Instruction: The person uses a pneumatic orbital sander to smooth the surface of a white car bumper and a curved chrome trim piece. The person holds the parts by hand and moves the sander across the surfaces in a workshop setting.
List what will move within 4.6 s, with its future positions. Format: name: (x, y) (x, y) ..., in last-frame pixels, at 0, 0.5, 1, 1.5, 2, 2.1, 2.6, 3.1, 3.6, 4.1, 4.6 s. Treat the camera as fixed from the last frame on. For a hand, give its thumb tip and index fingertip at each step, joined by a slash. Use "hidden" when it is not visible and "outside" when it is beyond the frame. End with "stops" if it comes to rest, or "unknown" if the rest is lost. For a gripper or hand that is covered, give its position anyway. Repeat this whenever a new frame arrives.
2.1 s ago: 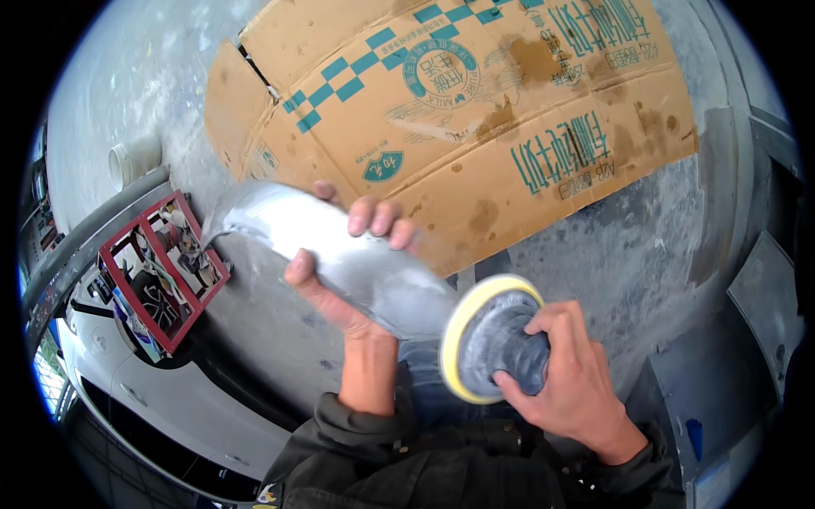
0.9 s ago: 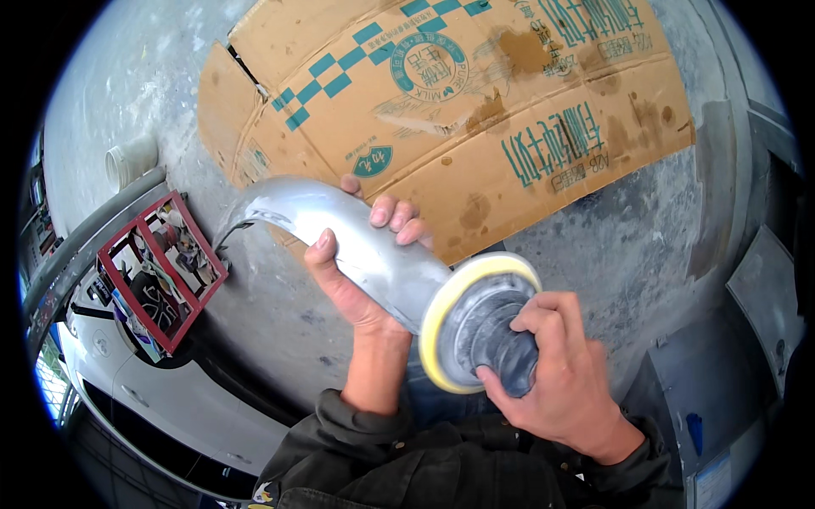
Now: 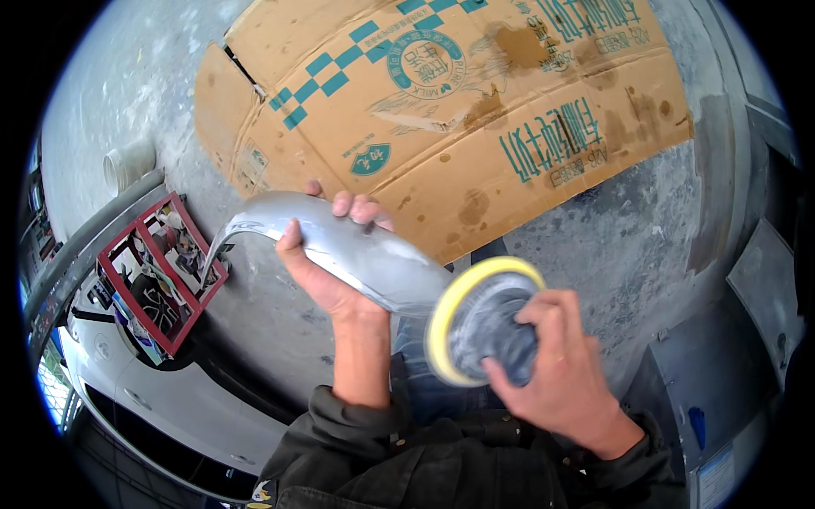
curved silver trim piece: (325, 235) (310, 251) (331, 249) (327, 250) (307, 254) (310, 253) (337, 237) (321, 237) (312, 246) (327, 237) (329, 227)
pneumatic orbital sander with yellow pad: (493, 328) (561, 324) (504, 338) (510, 337) (536, 339) (532, 339) (493, 335) (509, 334) (527, 327) (509, 326) (492, 329)
left hand: (295, 224)/(317, 189) (259, 233)/(281, 185) (283, 247)/(306, 183) (281, 259)/(305, 189) (240, 251)/(254, 187) (243, 251)/(257, 186) (292, 247)/(321, 181) (273, 242)/(305, 176) (253, 243)/(275, 178) (277, 244)/(302, 176) (292, 245)/(325, 173)
right hand: (496, 362)/(524, 318) (558, 355)/(597, 314) (509, 380)/(540, 328) (512, 374)/(544, 327) (533, 372)/(564, 327) (532, 376)/(566, 328) (498, 376)/(526, 325) (513, 366)/(541, 319) (530, 360)/(563, 311) (511, 365)/(543, 315) (498, 370)/(525, 316)

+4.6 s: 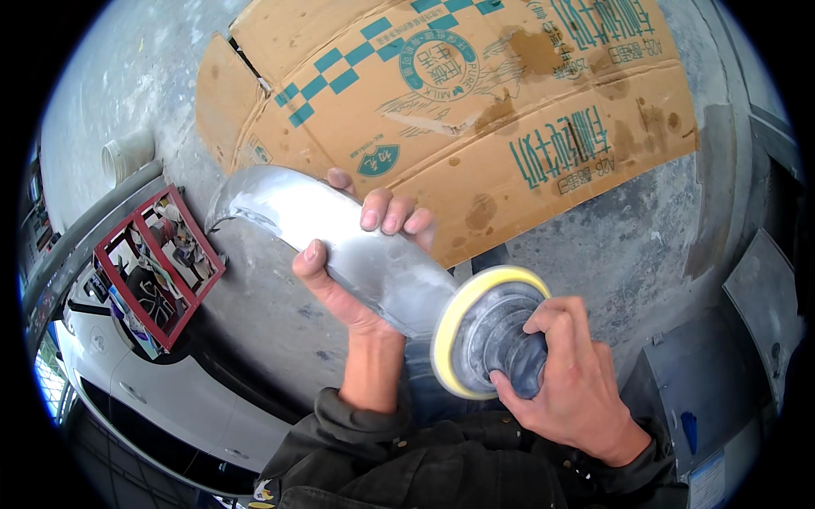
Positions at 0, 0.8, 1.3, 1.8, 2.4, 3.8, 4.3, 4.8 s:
curved silver trim piece: (337, 235) (333, 234) (303, 244) (333, 229) (319, 242) (329, 243) (311, 251) (305, 257)
pneumatic orbital sander with yellow pad: (498, 337) (455, 368) (507, 353) (472, 349) (486, 348) (482, 330) (507, 316) (570, 316)
left hand: (300, 254)/(333, 178) (299, 259)/(325, 178) (250, 266)/(269, 179) (300, 257)/(336, 175) (270, 258)/(308, 181) (291, 227)/(317, 196) (272, 227)/(297, 203) (242, 233)/(273, 192)
right hand: (503, 377)/(531, 326) (460, 408)/(491, 356) (508, 389)/(544, 340) (477, 391)/(506, 339) (492, 381)/(524, 329) (482, 369)/(512, 325) (507, 351)/(533, 312) (567, 344)/(614, 295)

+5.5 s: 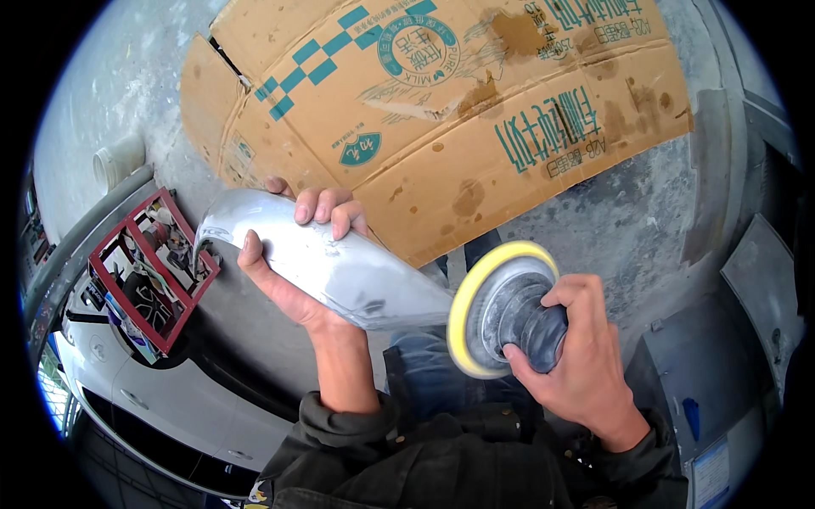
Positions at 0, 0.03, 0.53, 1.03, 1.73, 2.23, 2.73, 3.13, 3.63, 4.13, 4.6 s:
curved silver trim piece: (303, 252) (301, 252) (287, 252) (294, 248) (290, 251) (292, 250) (283, 258) (278, 254) (277, 242) (273, 219) (274, 222)
pneumatic orbital sander with yellow pad: (513, 316) (512, 316) (530, 306) (494, 310) (549, 300) (516, 302) (555, 297) (545, 306) (512, 319) (483, 335) (435, 346)
left hand: (242, 236)/(271, 183) (241, 237)/(269, 184) (224, 237)/(250, 189) (240, 231)/(268, 195) (230, 233)/(256, 192) (231, 233)/(259, 186) (219, 241)/(242, 190) (218, 244)/(240, 187) (227, 246)/(254, 179) (214, 262)/(282, 174) (242, 282)/(312, 187)
right hand: (515, 352)/(548, 299) (516, 351)/(549, 298) (530, 336)/(563, 293) (498, 351)/(532, 301) (545, 333)/(579, 290) (515, 338)/(547, 287) (555, 326)/(587, 286) (543, 339)/(588, 287) (520, 351)/(548, 300) (492, 373)/(521, 319) (453, 386)/(466, 333)

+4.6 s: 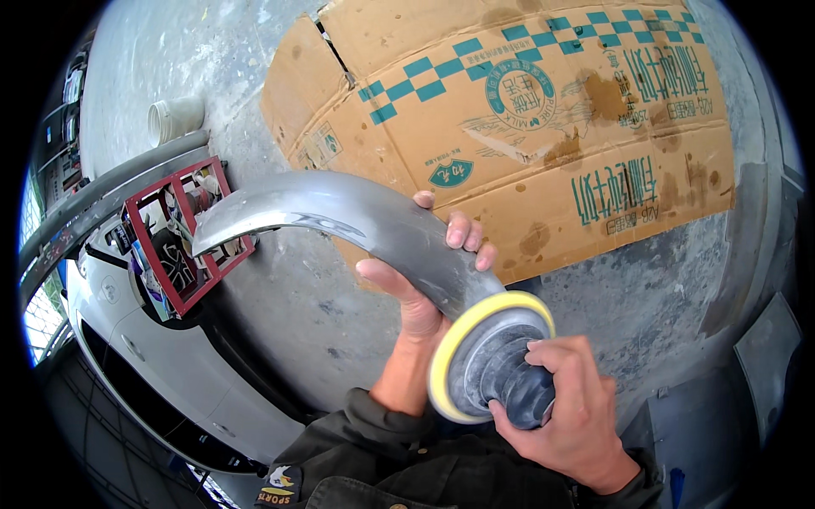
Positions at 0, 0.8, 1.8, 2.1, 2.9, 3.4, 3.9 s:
curved silver trim piece: (382, 223) (375, 220) (476, 189) (497, 178) (497, 175) (486, 189) (486, 180)
pneumatic orbital sander with yellow pad: (502, 365) (510, 375) (589, 326) (566, 321) (568, 311) (556, 308) (576, 298)
left hand: (338, 271)/(422, 199) (327, 262)/(420, 193) (443, 232)/(539, 235) (486, 254)/(542, 262) (484, 263)/(534, 266) (470, 254)/(525, 251) (473, 258)/(530, 258)
right hand: (505, 404)/(535, 358) (510, 408)/(545, 365) (585, 367)/(633, 321) (564, 361)/(610, 314) (566, 349)/(609, 305) (558, 345)/(598, 297) (573, 338)/(613, 290)

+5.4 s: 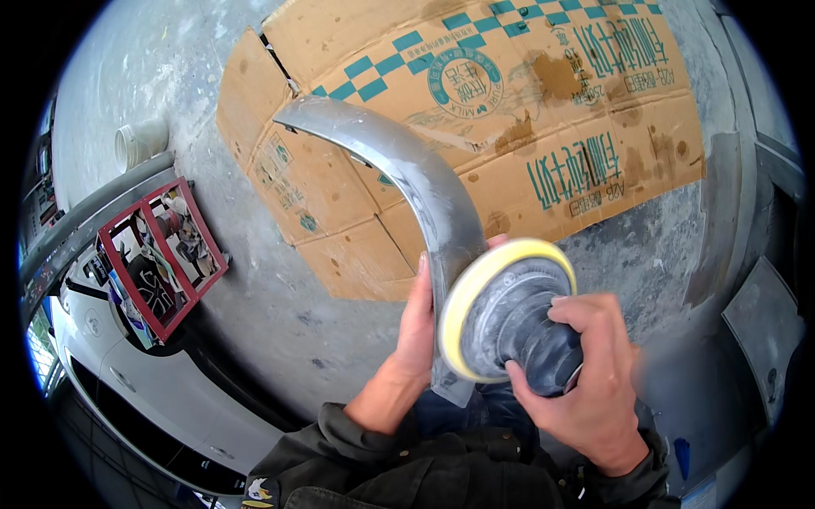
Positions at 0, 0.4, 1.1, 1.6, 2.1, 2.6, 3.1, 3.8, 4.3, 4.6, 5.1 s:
curved silver trim piece: (424, 185) (415, 188) (396, 193) (393, 192) (382, 205) (393, 221) (404, 185) (402, 168) (359, 186) (357, 192) (357, 219)
pneumatic orbital sander with yellow pad: (520, 322) (505, 330) (568, 325) (571, 318) (572, 321) stops
left hand: (420, 251)/(494, 241) (398, 248)/(482, 230) (368, 278)/(494, 257) (374, 306)/(503, 285) (343, 318)/(479, 351) (346, 322)/(466, 378) (398, 347)/(510, 349) (408, 318)/(512, 297) (310, 211)/(424, 167) (292, 198)/(396, 145) (283, 197)/(374, 143)
right hand: (521, 365)/(554, 318) (515, 372)/(540, 323) (564, 360)/(606, 317) (563, 356)/(605, 315) (562, 357)/(604, 317) (561, 361)/(603, 323) (561, 360)/(601, 323) (563, 357)/(604, 320) stops

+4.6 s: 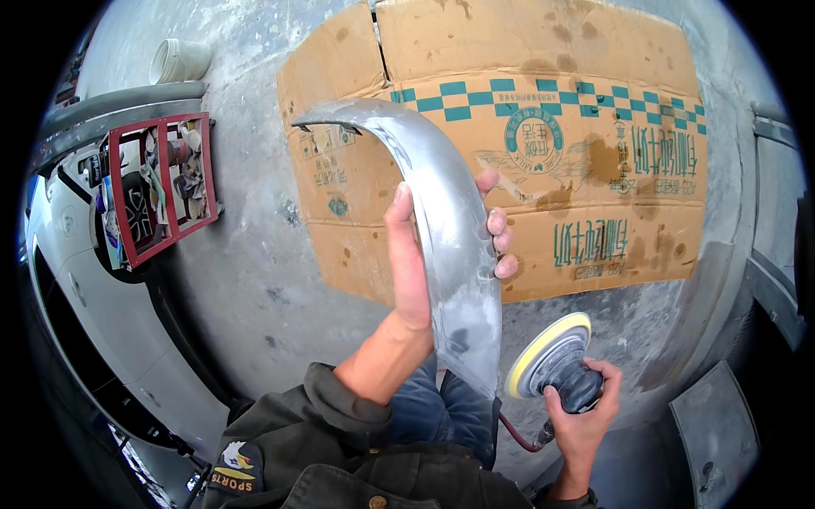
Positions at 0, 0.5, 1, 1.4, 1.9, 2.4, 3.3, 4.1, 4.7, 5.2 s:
curved silver trim piece: (446, 204) (438, 227) (422, 232) (406, 237) (402, 225) (433, 212) (436, 189) (433, 198) (455, 213) (459, 205)
pneumatic orbital sander with yellow pad: (559, 365) (558, 367) (558, 370) (554, 374) (519, 402) (498, 394) (496, 367) (498, 383) (503, 377) (497, 374)
left hand: (386, 185)/(489, 178) (379, 180)/(474, 169) (390, 190)/(451, 166) (373, 191)/(431, 168) (347, 210)/(416, 148) (400, 228)/(455, 160) (434, 228)/(480, 195) (416, 232)/(468, 190) (447, 246)/(492, 224) (465, 248)/(497, 225)
right hand: (549, 393)/(589, 366) (550, 393)/(589, 366) (549, 396)/(588, 369) (547, 400)/(586, 374) (511, 433)/(553, 397) (489, 428)/(530, 390) (490, 411)/(530, 366) (496, 418)/(532, 378) stops

